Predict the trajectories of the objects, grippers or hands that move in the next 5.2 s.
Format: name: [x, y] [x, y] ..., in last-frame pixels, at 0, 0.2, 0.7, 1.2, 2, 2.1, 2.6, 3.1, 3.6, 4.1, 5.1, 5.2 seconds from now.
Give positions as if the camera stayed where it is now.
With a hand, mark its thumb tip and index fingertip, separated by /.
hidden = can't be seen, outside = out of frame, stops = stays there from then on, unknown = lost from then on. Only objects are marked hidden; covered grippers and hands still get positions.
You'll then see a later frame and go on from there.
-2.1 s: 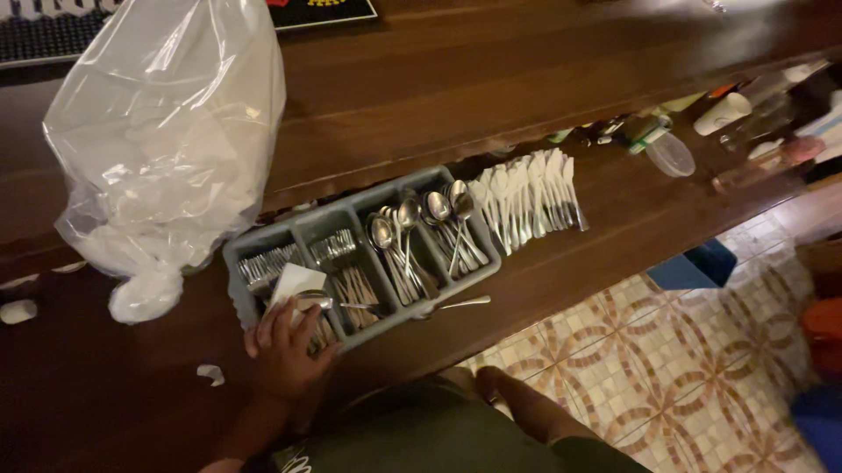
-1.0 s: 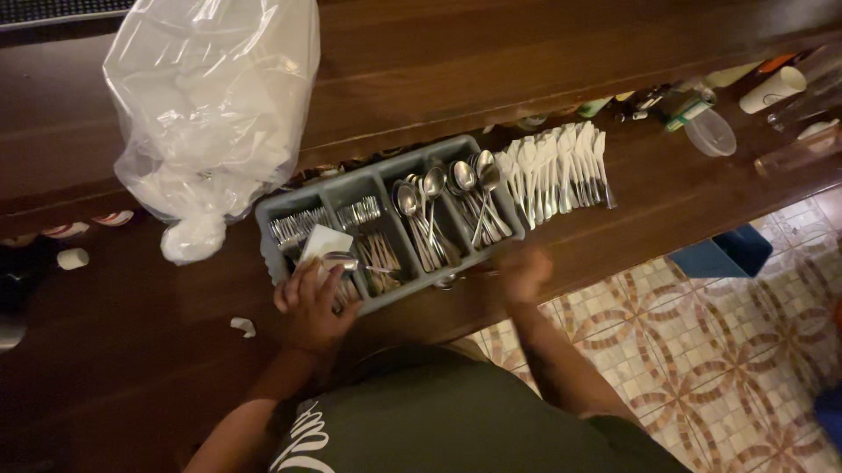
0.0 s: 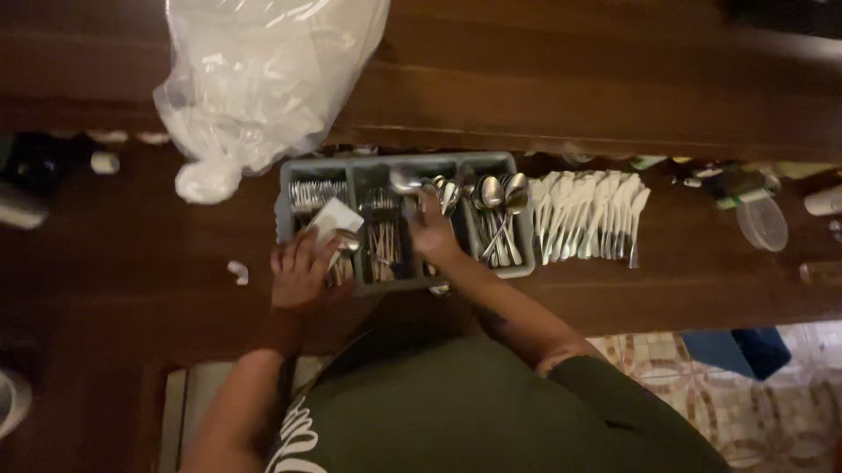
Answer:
metal spoon: [413, 192] [389, 195] [377, 204] [404, 179] [369, 234] [380, 252] [382, 229] [400, 219] [401, 217] [406, 214] [389, 233] [390, 232]
metal fork: hidden hidden [394, 204] [405, 176] [373, 239] [382, 256] [384, 230] [401, 218] [403, 217] [406, 214] [387, 231] [388, 231]
left hand: [352, 277]/[336, 236] [353, 282]/[338, 237] [354, 276]/[342, 237] [346, 278]/[341, 237] [348, 221]/[336, 192] [346, 205]/[353, 193] [349, 206]/[352, 193] [332, 241]/[323, 237] [323, 231]/[318, 229] [340, 244]/[321, 229] [322, 234]/[320, 230] [330, 236]/[321, 229]
right hand: [412, 213]/[415, 195] [376, 233]/[373, 204] [373, 231]/[382, 230] [396, 206]/[402, 199] [388, 252]/[375, 220] [384, 257]/[370, 225] [393, 242]/[387, 243] [396, 246]/[404, 235] [397, 252]/[404, 239] [397, 246]/[408, 235] [391, 261]/[399, 249] [391, 259]/[399, 248]

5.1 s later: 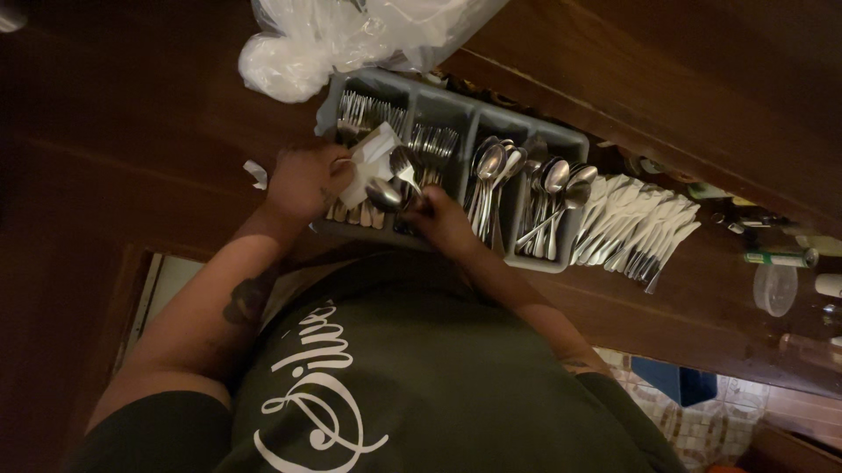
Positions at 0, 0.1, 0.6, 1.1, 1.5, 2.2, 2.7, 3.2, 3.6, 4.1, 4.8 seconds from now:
metal spoon: [414, 188] [416, 188] [424, 180] [435, 180] [481, 138] [459, 146] [460, 148] stops
metal fork: [413, 185] [414, 185] [423, 179] [435, 177] [483, 133] [460, 142] [462, 144] stops
white paper napkin: [372, 160] [372, 161] [372, 154] [375, 152] [432, 178] [417, 204] [414, 203] [413, 210] [413, 201] [416, 199] [414, 209]
white paper napkin: hidden hidden hidden hidden hidden [394, 204] [395, 205] [392, 212] [394, 206] [396, 204] [198, 81]
left hand: [352, 167]/[349, 161] [361, 173]/[351, 160] [348, 182]/[350, 135] [348, 179]/[355, 148] [411, 238]/[431, 222] [385, 192]/[380, 143] [386, 201]/[377, 149] [384, 200]/[374, 150] [385, 200]/[376, 149] [385, 194]/[380, 150] [223, 111]/[211, 75]
right hand: [406, 218]/[419, 209] [407, 217]/[419, 208] [408, 215]/[423, 205] [410, 207]/[427, 201] [430, 186]/[425, 176] [414, 203]/[420, 185] [418, 196]/[422, 183] [415, 202]/[423, 189] [416, 195]/[421, 182] [417, 195]/[421, 183] [420, 199]/[417, 198]

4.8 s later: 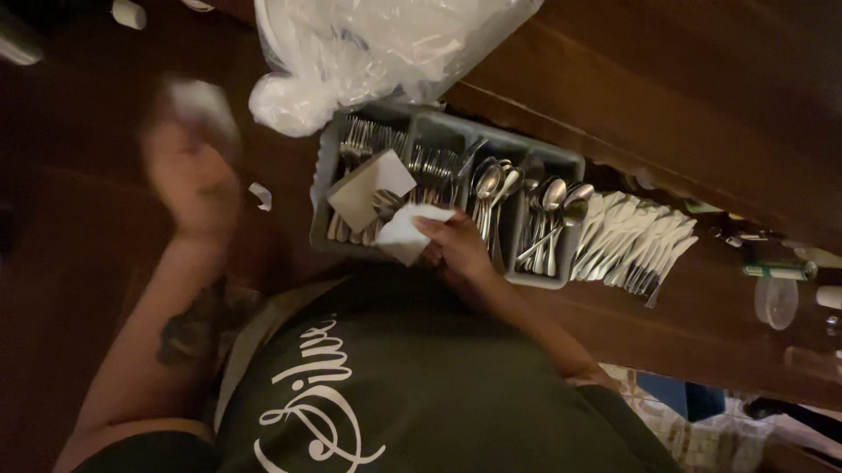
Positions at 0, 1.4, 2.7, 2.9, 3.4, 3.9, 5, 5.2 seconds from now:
metal spoon: [462, 171] [469, 218] [464, 218] [466, 216] [486, 203] [438, 259] [448, 295] [474, 313]
metal fork: [463, 168] [471, 218] [465, 218] [466, 216] [486, 203] [437, 257] [448, 295] [474, 313]
white paper napkin: [413, 230] [421, 249] [409, 246] [411, 245] [339, 194] [367, 192] [460, 263] [484, 269]
left hand: [226, 140]/[215, 107] [405, 229]/[427, 209] [399, 231]/[415, 202] [409, 244]/[423, 216] [289, 194]/[301, 166] [355, 205]/[365, 183] [470, 242]/[476, 227] [495, 258]/[524, 215]
right hand: [419, 220]/[416, 218] [433, 254]/[431, 234] [427, 255]/[435, 235] [428, 252]/[436, 231] [481, 221]/[472, 211] [450, 275]/[436, 248] [446, 296]/[457, 285] [517, 278]/[549, 266]

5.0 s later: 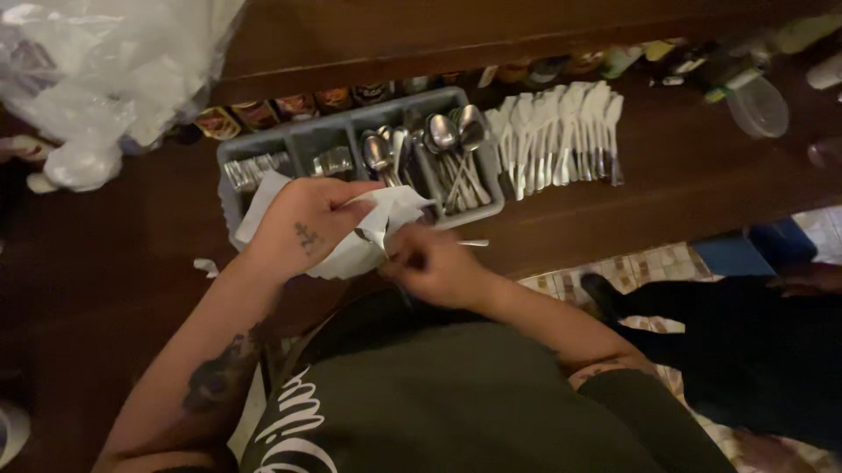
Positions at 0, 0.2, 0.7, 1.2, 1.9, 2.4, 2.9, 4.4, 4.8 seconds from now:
metal spoon: [388, 260] [405, 263] [417, 265] [424, 268] [416, 273] [410, 276] [405, 278] hidden hidden
metal fork: [388, 260] [405, 263] [417, 265] [424, 268] [416, 273] [410, 276] [405, 278] hidden hidden
white paper napkin: [375, 227] [393, 221] [399, 227] [396, 225] [377, 229] [403, 235] [387, 238] [387, 237] [370, 213]
left hand: [369, 205]/[374, 189] [393, 206]/[399, 154] [399, 201]/[408, 135] [407, 198]/[414, 123] [361, 211]/[396, 194] [401, 253]/[395, 246] [385, 220]/[389, 218] [380, 210]/[388, 217] [362, 185]/[376, 189]
right hand: [394, 262]/[400, 248] [430, 212]/[453, 186] [426, 239]/[415, 213] [435, 244]/[418, 212] [406, 203]/[414, 196] [403, 214]/[413, 198] [390, 224]/[391, 201] [394, 220]/[398, 218] [402, 231]/[379, 198]

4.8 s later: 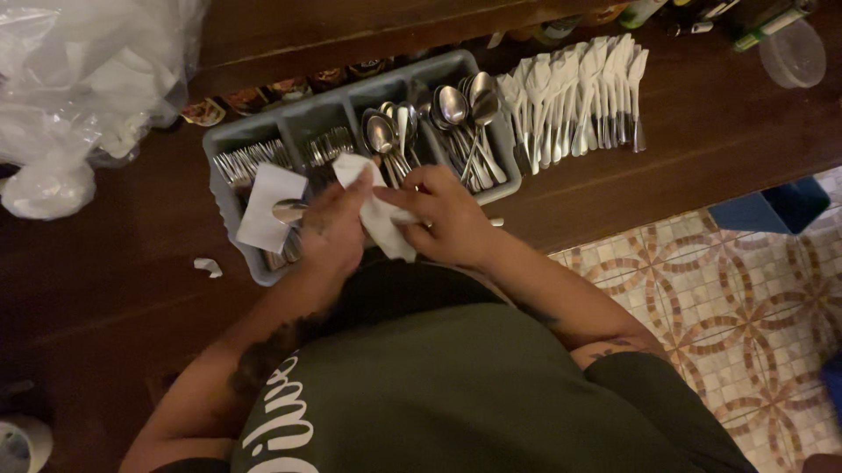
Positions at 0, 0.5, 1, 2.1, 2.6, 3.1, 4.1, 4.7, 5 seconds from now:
metal spoon: hidden [411, 214] [403, 203] [411, 227] [408, 221] [409, 219] [370, 206] [376, 213] [387, 213]
metal fork: hidden [411, 214] [403, 203] [411, 227] [408, 221] [409, 219] [370, 206] [376, 213] [387, 213]
white paper napkin: [374, 206] [362, 191] [347, 176] [351, 187] [344, 188] [337, 172] [310, 162] [318, 166] [329, 162]
left hand: [364, 176]/[379, 179] [362, 171]/[367, 155] [346, 162]/[359, 162] [361, 191]/[368, 183] [361, 191]/[367, 192] [360, 183]/[366, 181] [342, 187]/[339, 190] [345, 186]/[347, 192] [361, 183]/[373, 192]
right hand: [408, 224]/[382, 191] [411, 230]/[406, 206] [409, 207]/[409, 228] [411, 229]/[416, 242] [406, 230]/[409, 241] [407, 225]/[405, 240] [388, 222]/[384, 243] [378, 227]/[376, 240] [385, 217]/[383, 229]

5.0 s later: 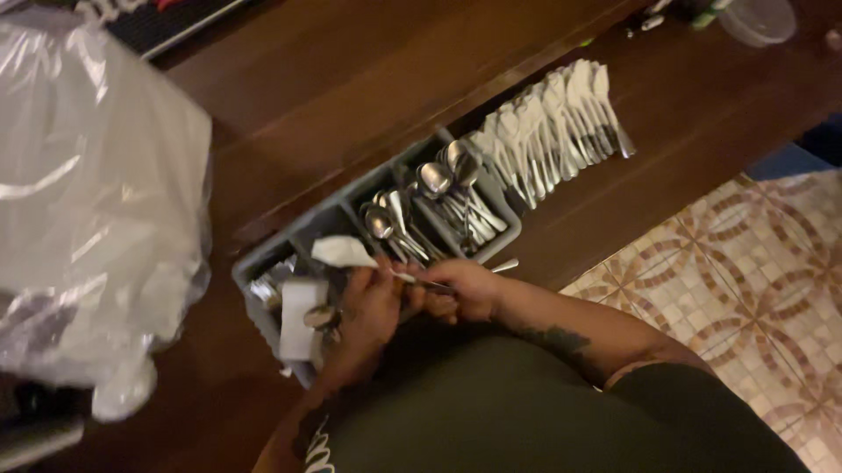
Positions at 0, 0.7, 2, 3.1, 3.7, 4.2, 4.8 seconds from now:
metal spoon: [414, 281] [490, 208] hidden hidden hidden hidden hidden
metal fork: [414, 281] [490, 208] hidden hidden hidden hidden hidden
white paper napkin: [350, 255] [461, 177] hidden hidden hidden hidden hidden
left hand: [383, 262]/[395, 266] [405, 253]/[402, 241] [277, 130]/[250, 103] [298, 124]/[276, 101] [299, 117]/[278, 96] [296, 116]/[276, 97] [293, 119]/[274, 106]
right hand: [414, 286]/[415, 297] [500, 223]/[502, 222] [514, 248]/[528, 224] stops

